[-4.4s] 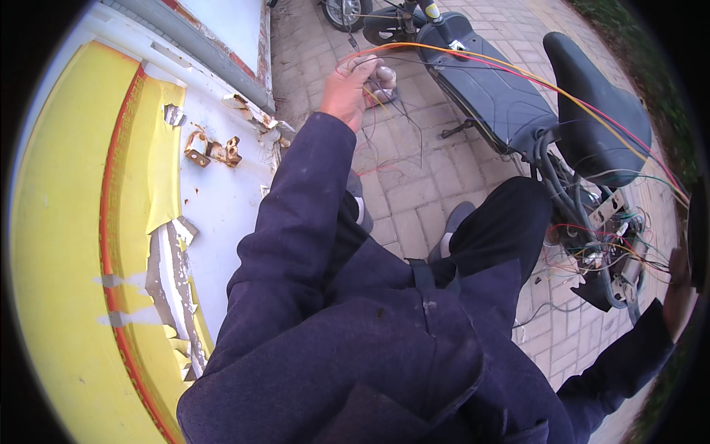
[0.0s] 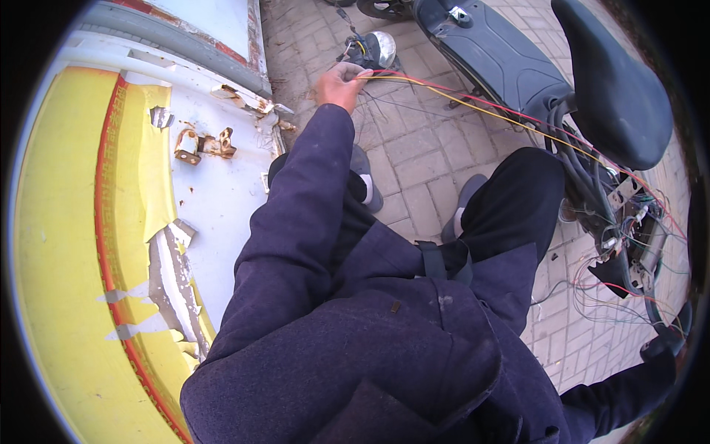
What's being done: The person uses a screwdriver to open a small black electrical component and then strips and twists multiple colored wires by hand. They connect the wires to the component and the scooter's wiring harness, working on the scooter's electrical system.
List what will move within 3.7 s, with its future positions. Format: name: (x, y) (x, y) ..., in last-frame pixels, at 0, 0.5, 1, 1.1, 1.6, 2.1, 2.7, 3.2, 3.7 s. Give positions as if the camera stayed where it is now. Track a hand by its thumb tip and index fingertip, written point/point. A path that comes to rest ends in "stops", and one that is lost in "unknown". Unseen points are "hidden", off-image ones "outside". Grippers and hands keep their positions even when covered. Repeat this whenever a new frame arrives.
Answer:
bundle of colored wires: (516, 118) (521, 117) (470, 169) (484, 156) (479, 113) (475, 120) (433, 144) (437, 131) (452, 163)
left hand: (364, 70)/(356, 69) (374, 81)/(371, 78) (374, 63)/(371, 64) (393, 60)/(389, 60) (419, 55)/(418, 56) (372, 39)/(376, 44) (272, 37)/(280, 35) (231, 38)/(240, 34) (233, 23)/(233, 21)

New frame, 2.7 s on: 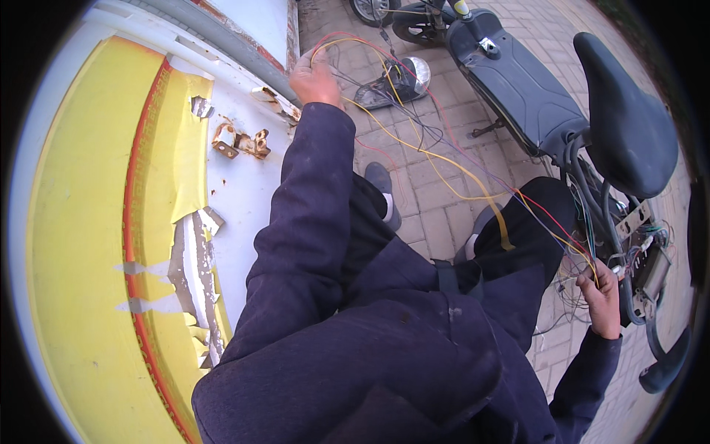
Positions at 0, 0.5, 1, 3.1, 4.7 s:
bundle of colored wires: (460, 166) (465, 155) (476, 186) (527, 188) (529, 186)
left hand: (319, 49)/(325, 48) (278, 43)/(287, 41) (282, 30)/(282, 27) (403, 90)/(382, 92) (496, 87)/(480, 79)
right hand: (581, 279)/(588, 285) (609, 288)/(611, 292) (647, 300)/(647, 288) unknown

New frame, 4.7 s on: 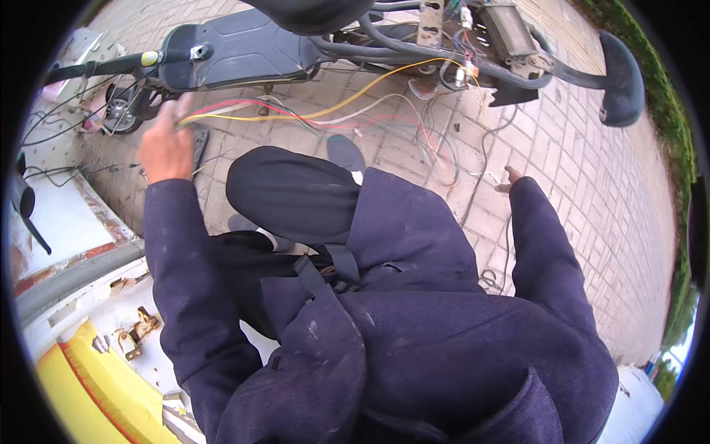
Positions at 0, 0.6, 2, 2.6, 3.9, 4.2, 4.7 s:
bundle of colored wires: (305, 118) (284, 145) (236, 140) (222, 140) (170, 181) (163, 190) (170, 182)
left hand: (189, 101)/(179, 110) (166, 124)/(178, 134) (211, 135)/(235, 127) (169, 131)/(188, 111) (158, 162)/(174, 152) (146, 171)/(155, 165) (185, 157)/(188, 152)
right hand: (498, 184)/(505, 164) (468, 91)/(469, 83) (254, 139)/(256, 135) (333, 143)/(330, 137) (112, 40)/(115, 66) (160, 78)/(170, 101) outside/(147, 16)

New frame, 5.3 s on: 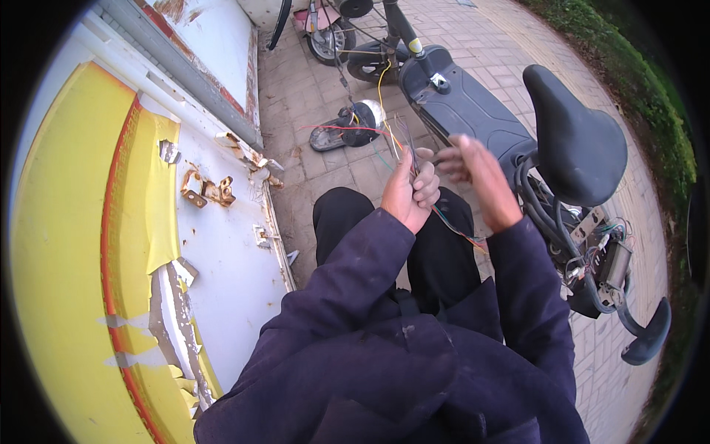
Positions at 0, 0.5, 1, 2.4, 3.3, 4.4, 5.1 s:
bundle of colored wires: (417, 172) (429, 173) (432, 147) (431, 115) (401, 133) (412, 130) (400, 197)
left hand: (406, 147)/(429, 155) (423, 141)/(446, 140) (422, 106)/(451, 106) (432, 106)/(445, 125) (393, 105)/(408, 112) (413, 110)/(428, 125) (401, 179)/(408, 185)
right hand: (464, 138)/(448, 142) (458, 210)/(456, 202) (476, 212)/(474, 204) (442, 105)/(434, 111) (433, 102)/(426, 102) (438, 112)/(428, 117) (437, 138)/(431, 142)

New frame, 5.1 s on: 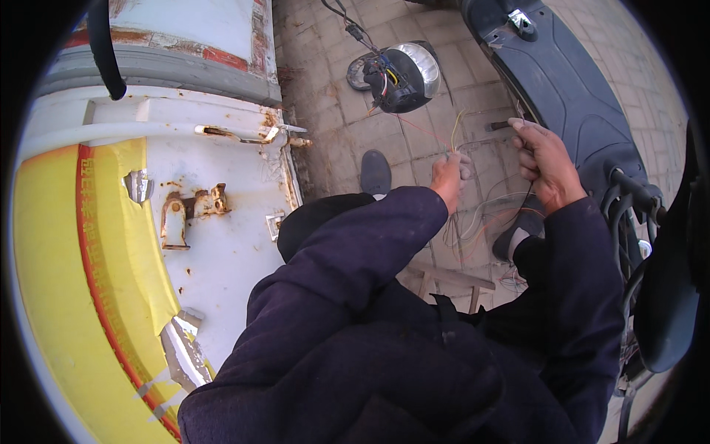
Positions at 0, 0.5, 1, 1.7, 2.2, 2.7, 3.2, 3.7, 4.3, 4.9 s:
bundle of colored wires: (455, 178) (455, 181) (453, 164) (453, 170) (466, 162) (484, 157) (468, 168) (491, 159) (511, 154) (538, 134)
left hand: (459, 154)/(467, 161) (462, 160)/(476, 164) (462, 152)/(475, 152) (456, 158)/(469, 164) (469, 163)/(483, 181) (432, 144)/(462, 151) (436, 126)/(466, 124) (423, 152)/(434, 157) (387, 94)/(403, 98) (419, 71)/(438, 75)
right hand: (517, 121)/(507, 121) (562, 105)/(551, 102) (527, 129)/(528, 127) (482, 136)/(482, 158) (465, 138)/(455, 151) (487, 130)/(476, 136) (452, 157)/(447, 154) (485, 136)/(474, 145) (506, 138)/(501, 153) (535, 115)/(528, 128)

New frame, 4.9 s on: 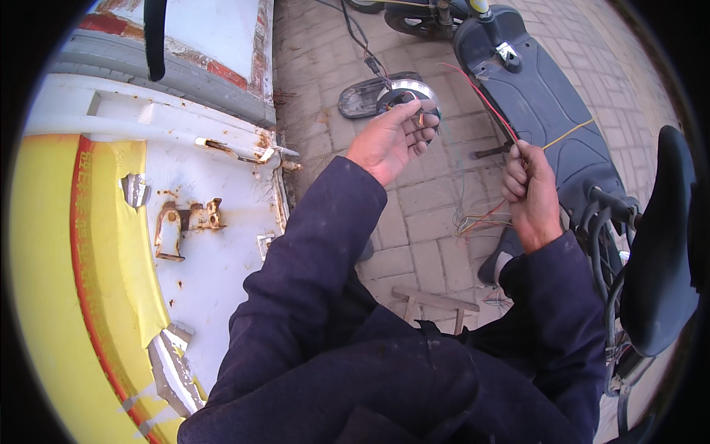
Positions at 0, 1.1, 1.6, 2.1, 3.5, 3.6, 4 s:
bundle of colored wires: (521, 159) (490, 161) (490, 158) (488, 159) (493, 162) (488, 161) (486, 158)
black and chrome headlight: (407, 108) (424, 114) (417, 119) (430, 115) (416, 114) (411, 112) (418, 116)
left hand: (416, 101)/(431, 105) (447, 122)/(454, 127) (448, 128)/(450, 133) (454, 132)/(454, 139) (448, 125)/(448, 131) (447, 124)/(446, 131) (453, 127)/(452, 132)
right hand: (519, 141)/(513, 153) (466, 138)/(466, 149) (463, 139)/(461, 149) (461, 145)/(468, 152) (462, 139)/(465, 148) (454, 143)/(460, 147) (454, 147)/(463, 150)

